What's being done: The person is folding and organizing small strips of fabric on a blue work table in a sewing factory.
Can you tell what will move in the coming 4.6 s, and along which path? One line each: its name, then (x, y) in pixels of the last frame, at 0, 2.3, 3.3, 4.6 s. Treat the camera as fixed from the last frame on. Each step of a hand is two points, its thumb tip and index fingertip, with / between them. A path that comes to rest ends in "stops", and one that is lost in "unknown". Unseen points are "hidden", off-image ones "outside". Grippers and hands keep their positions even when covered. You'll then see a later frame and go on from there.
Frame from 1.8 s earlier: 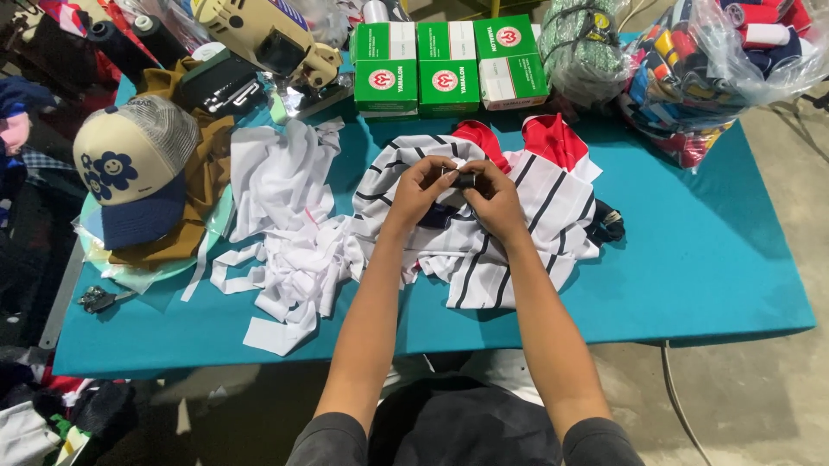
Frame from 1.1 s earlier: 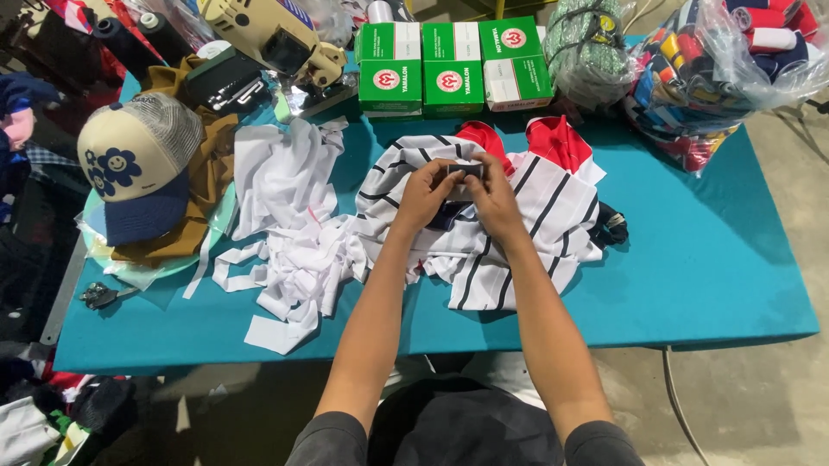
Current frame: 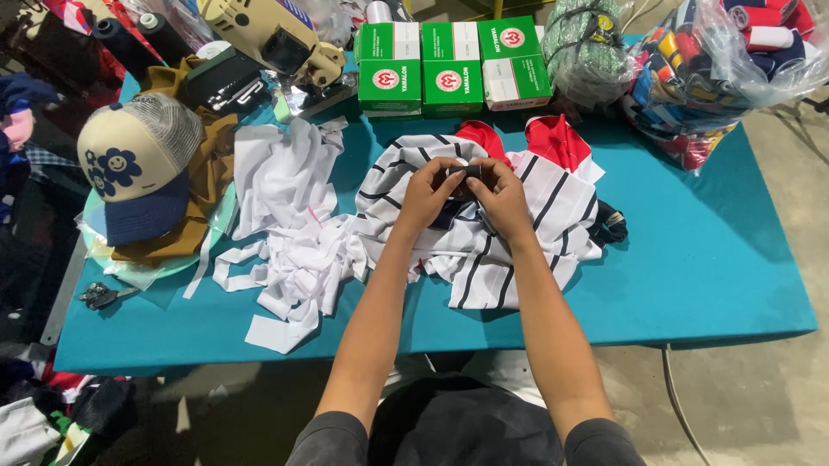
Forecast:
black fabric strip with white backing: (466, 171) (649, 64) hidden hidden
navy fabric strip with pale blue backing: (448, 215) (448, 215) (452, 198) (535, 163)
left hand: (461, 173)/(464, 165) (408, 148)/(413, 149) (424, 168)/(411, 167) (467, 199)/(473, 186)
right hand: (469, 181)/(471, 165) (634, 63)/(624, 42) (492, 184)/(496, 185) (584, 119)/(579, 120)

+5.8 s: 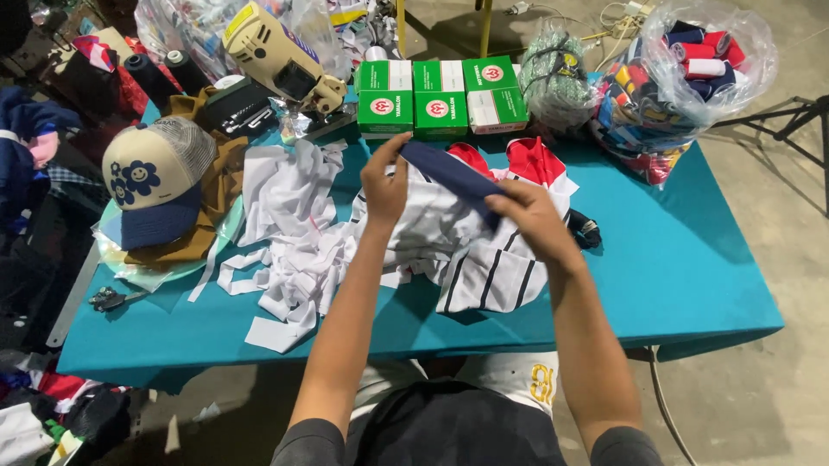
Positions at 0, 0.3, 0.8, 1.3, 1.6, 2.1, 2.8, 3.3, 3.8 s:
navy fabric strip with pale blue backing: (451, 176) (501, 206) (535, 156) (570, 148) (483, 187) (442, 184) stops
left hand: (399, 154)/(412, 134) (449, 194)/(441, 157) (453, 196)/(460, 205) (404, 182)/(408, 171) (396, 162)/(387, 152) (457, 189)/(463, 208) (440, 184)/(427, 184) (449, 193)/(435, 182) (461, 202)/(457, 192)
right hand: (485, 200)/(479, 201) (505, 182)/(501, 187) (562, 179)/(551, 148) (661, 156)/(670, 157) (528, 199)/(518, 178) (476, 183)/(490, 152) (461, 201)/(462, 203) (466, 196)/(474, 202) (458, 204)/(475, 193)

